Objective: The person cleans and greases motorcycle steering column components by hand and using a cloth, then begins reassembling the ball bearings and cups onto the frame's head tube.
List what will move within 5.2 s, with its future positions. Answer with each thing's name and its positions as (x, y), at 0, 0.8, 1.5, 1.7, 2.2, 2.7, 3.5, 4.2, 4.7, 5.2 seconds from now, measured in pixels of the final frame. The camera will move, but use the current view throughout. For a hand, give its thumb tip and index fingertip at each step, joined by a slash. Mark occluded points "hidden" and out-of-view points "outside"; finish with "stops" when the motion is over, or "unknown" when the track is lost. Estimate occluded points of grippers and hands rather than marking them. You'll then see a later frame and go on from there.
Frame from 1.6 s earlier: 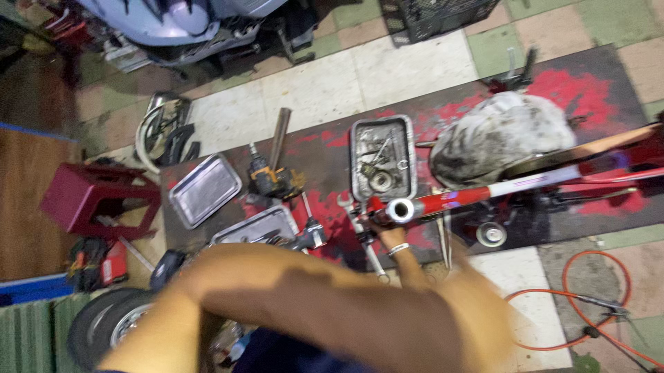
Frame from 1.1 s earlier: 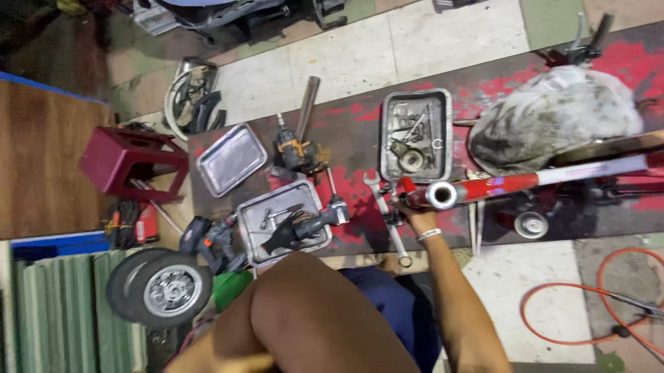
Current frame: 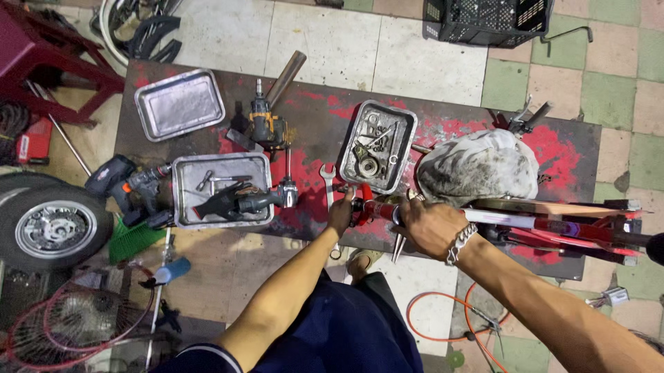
right hand: (404, 222)/(404, 193) (391, 208)/(423, 218) (390, 216)/(423, 220) (394, 233)/(420, 198) (392, 208)/(423, 219) (395, 223)/(422, 212) (394, 225)/(425, 221) (414, 214)/(419, 215) (418, 230)/(433, 220) (407, 240)/(421, 239)

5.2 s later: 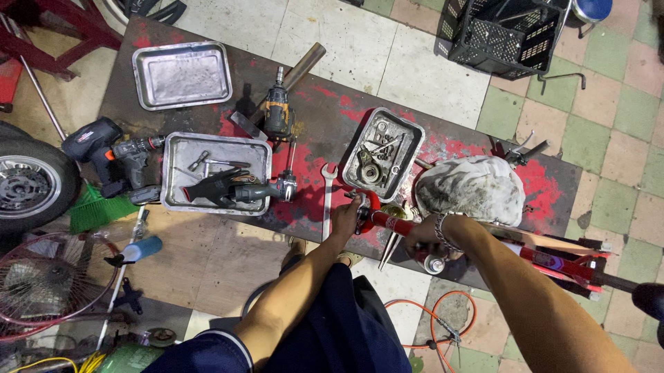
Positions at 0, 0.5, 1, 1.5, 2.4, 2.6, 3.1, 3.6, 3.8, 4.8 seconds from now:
right hand: (407, 254)/(419, 255) (420, 254)/(430, 248) (422, 237)/(432, 233) (428, 243)/(441, 236) (421, 235)/(431, 232) (416, 249)/(425, 253) (429, 242)/(436, 234) (423, 247)/(434, 244) (424, 244)/(431, 239) (428, 252)/(431, 244)

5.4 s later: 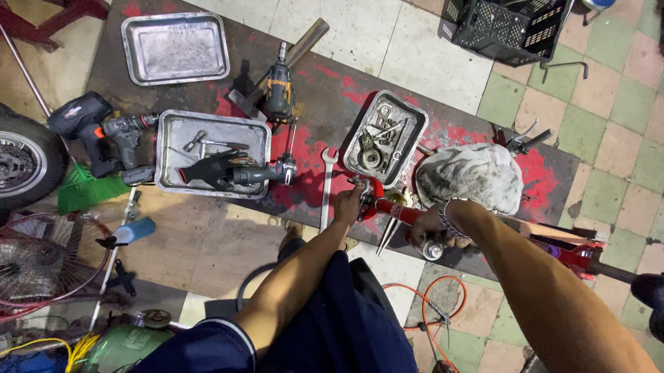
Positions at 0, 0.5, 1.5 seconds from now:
right hand: (418, 245)/(428, 244) (434, 229)/(442, 220) (427, 249)/(432, 247)

